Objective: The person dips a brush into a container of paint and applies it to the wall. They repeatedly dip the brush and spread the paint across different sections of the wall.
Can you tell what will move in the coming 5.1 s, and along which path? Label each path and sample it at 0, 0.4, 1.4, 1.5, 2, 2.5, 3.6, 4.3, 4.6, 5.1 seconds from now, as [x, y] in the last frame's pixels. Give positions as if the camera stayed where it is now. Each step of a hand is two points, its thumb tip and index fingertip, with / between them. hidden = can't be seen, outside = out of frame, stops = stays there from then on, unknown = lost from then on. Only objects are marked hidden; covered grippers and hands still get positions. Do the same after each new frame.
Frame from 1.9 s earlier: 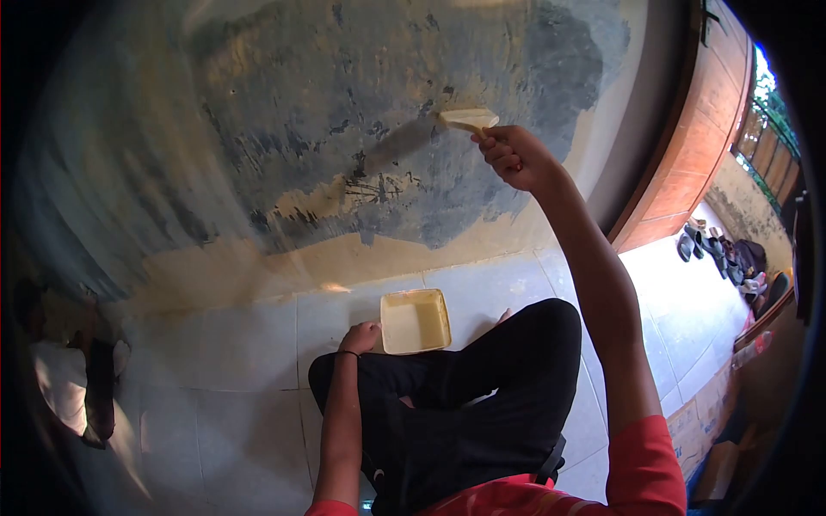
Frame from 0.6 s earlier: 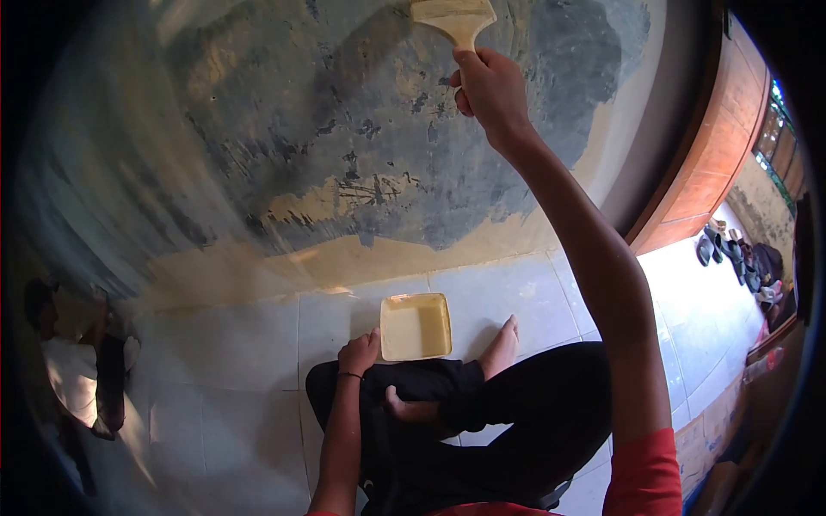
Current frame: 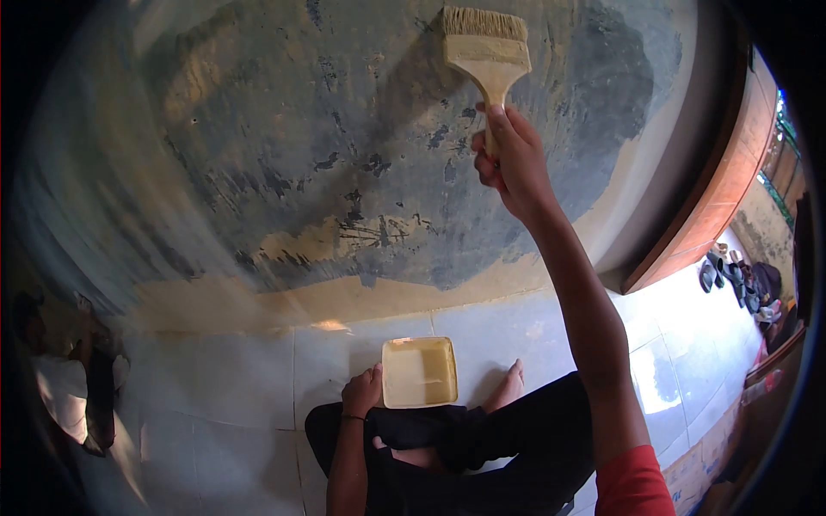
wide wooden paintbrush: [488, 61] [499, 153] [472, 316] [475, 320] [489, 293] [526, 225] [536, 230] [525, 288] [544, 258] [611, 106]
left hand: [378, 367]/[375, 380] [383, 361]/[377, 369] [387, 353]/[382, 355] stops
right hand: [498, 106]/[476, 115] [511, 194]/[493, 200] [477, 331]/[472, 343] [478, 334]/[474, 344] [496, 303]/[492, 314] [552, 250]/[537, 265] [549, 259]/[537, 275] [538, 300]/[531, 315] [560, 277]/[549, 292] [622, 119]/[599, 130]

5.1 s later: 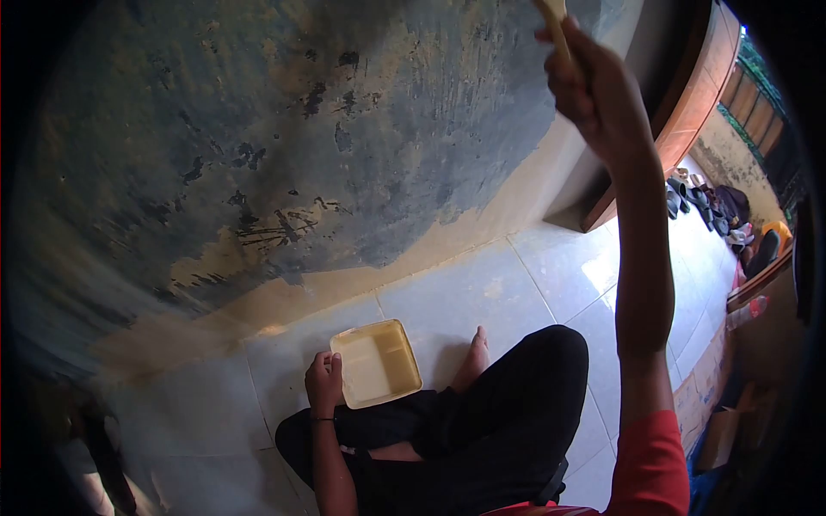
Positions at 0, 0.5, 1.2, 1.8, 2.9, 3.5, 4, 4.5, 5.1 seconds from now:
wide wooden paintbrush: [552, 13] [501, 80] [449, 259] [459, 242] [463, 256] [473, 239] [540, 174] [509, 226] [514, 220]
right hand: [573, 29]/[539, 47] [522, 130]/[498, 143] [463, 275]/[459, 291] [478, 255]/[471, 273] [478, 266]/[476, 281] [489, 248]/[484, 267] [553, 212]/[534, 223] [524, 244]/[515, 262] [529, 237]/[523, 253]

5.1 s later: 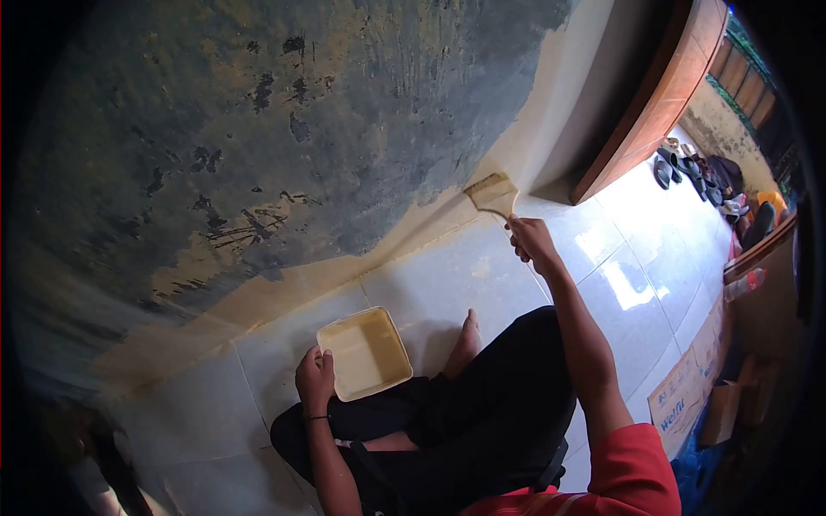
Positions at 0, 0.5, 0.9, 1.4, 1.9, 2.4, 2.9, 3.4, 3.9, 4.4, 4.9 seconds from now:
wide wooden paintbrush: [496, 197] [499, 168] [497, 216] [515, 144] [519, 128] [498, 227] [495, 192] [547, 74] [499, 118] [487, 219] [481, 183]
right hand: [512, 215]/[507, 231] [522, 198]/[507, 210] [509, 226]/[510, 243] [539, 181]/[524, 195] [539, 163]/[523, 172] [508, 235]/[508, 250] [517, 215]/[509, 231] [559, 79]/[531, 82] [519, 156]/[498, 164] [504, 234]/[499, 251] [507, 205]/[497, 227]

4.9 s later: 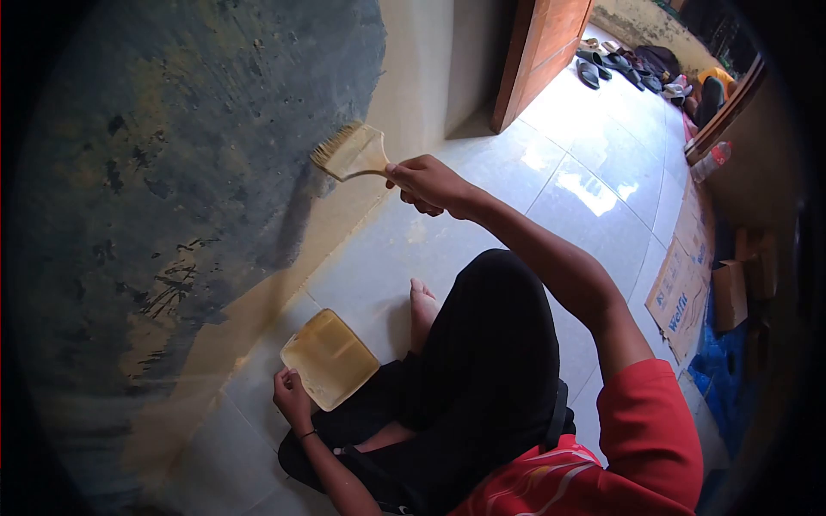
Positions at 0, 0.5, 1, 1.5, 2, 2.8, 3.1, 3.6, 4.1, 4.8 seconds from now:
wide wooden paintbrush: [355, 154] [190, 39] [243, 203] [280, 275] [311, 362] [312, 344] [312, 326] [337, 349] [333, 357] [322, 371]
left hand: [292, 371]/[287, 369] [296, 376]/[287, 371] [301, 375]/[286, 369] [285, 370]/[282, 370] [269, 382]/[265, 373] [325, 372]/[300, 352] [310, 371]/[301, 364] [288, 377]/[279, 368] [282, 379]/[278, 374] [282, 375]/[278, 373]
right hand: [390, 165]/[392, 190] [235, 60]/[235, 100] [273, 236]/[276, 252] [304, 301]/[314, 315] [332, 358]/[348, 351] [335, 336]/[346, 334] [338, 323]/[348, 320] [347, 349]/[365, 344] [346, 348]/[354, 347] [337, 364]/[352, 357]

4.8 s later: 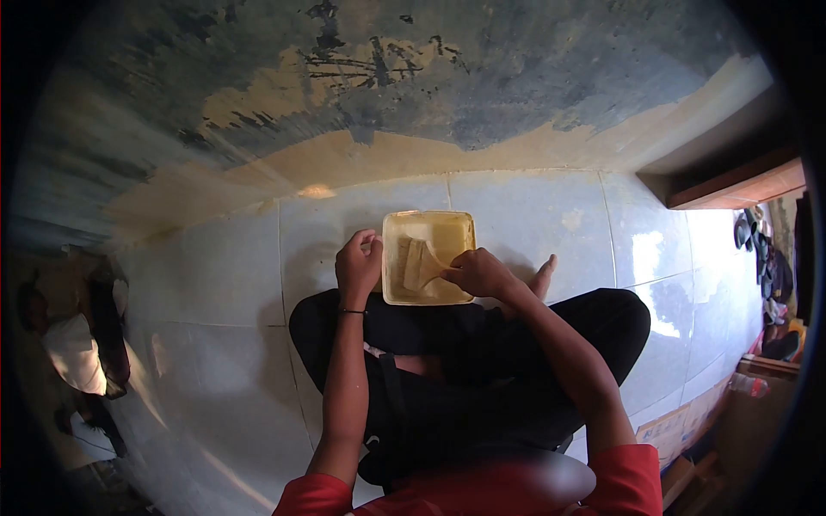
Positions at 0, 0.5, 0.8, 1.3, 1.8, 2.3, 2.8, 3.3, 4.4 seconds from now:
wide wooden paintbrush: [422, 266] [455, 249] [458, 224] [473, 240] [460, 238] [465, 248] [453, 269] [452, 250] [479, 239]
right hand: [445, 272]/[458, 275] [487, 263]/[490, 252] [513, 252]/[513, 237] [517, 253]/[517, 245] [503, 259]/[501, 249] [506, 260]/[505, 253] [495, 270]/[498, 263] [495, 263]/[494, 256] [526, 254]/[523, 246]

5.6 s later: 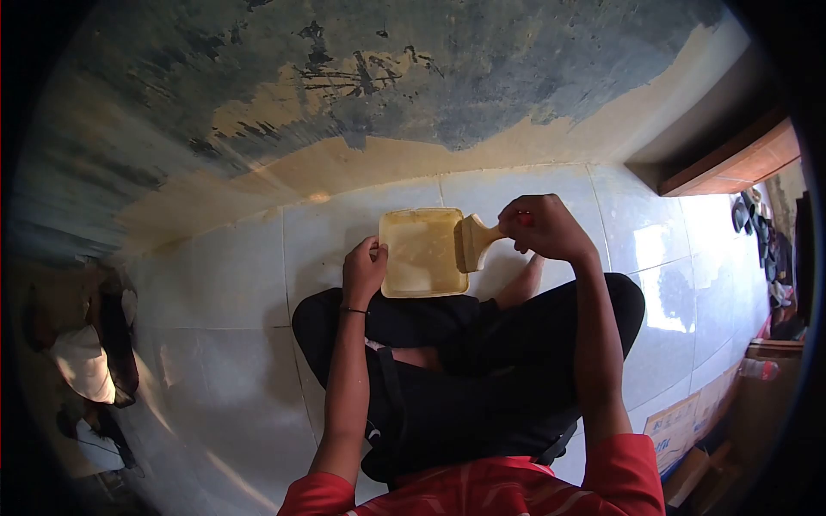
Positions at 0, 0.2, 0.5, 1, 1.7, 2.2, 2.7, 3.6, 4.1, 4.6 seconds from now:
wide wooden paintbrush: [476, 241] [465, 241] [423, 246] [405, 241] [410, 251] [409, 253] [403, 257] [402, 260] [401, 260] [408, 238]
left hand: [384, 246]/[380, 241] [382, 246]/[379, 240] [372, 249]/[377, 238] [368, 246]/[372, 237] [366, 247]/[372, 238] [366, 246]/[373, 237] [363, 247]/[369, 238] [365, 251]/[370, 239] [363, 251]/[370, 239] [359, 245]/[363, 239]
right hand: [507, 230]/[506, 226] [481, 219]/[482, 222] [453, 223]/[449, 223] [455, 220]/[448, 221] [447, 250]/[448, 247] [441, 252]/[446, 256] [437, 259]/[439, 259] [434, 269]/[435, 261] [434, 259]/[438, 261] [447, 236]/[453, 243]

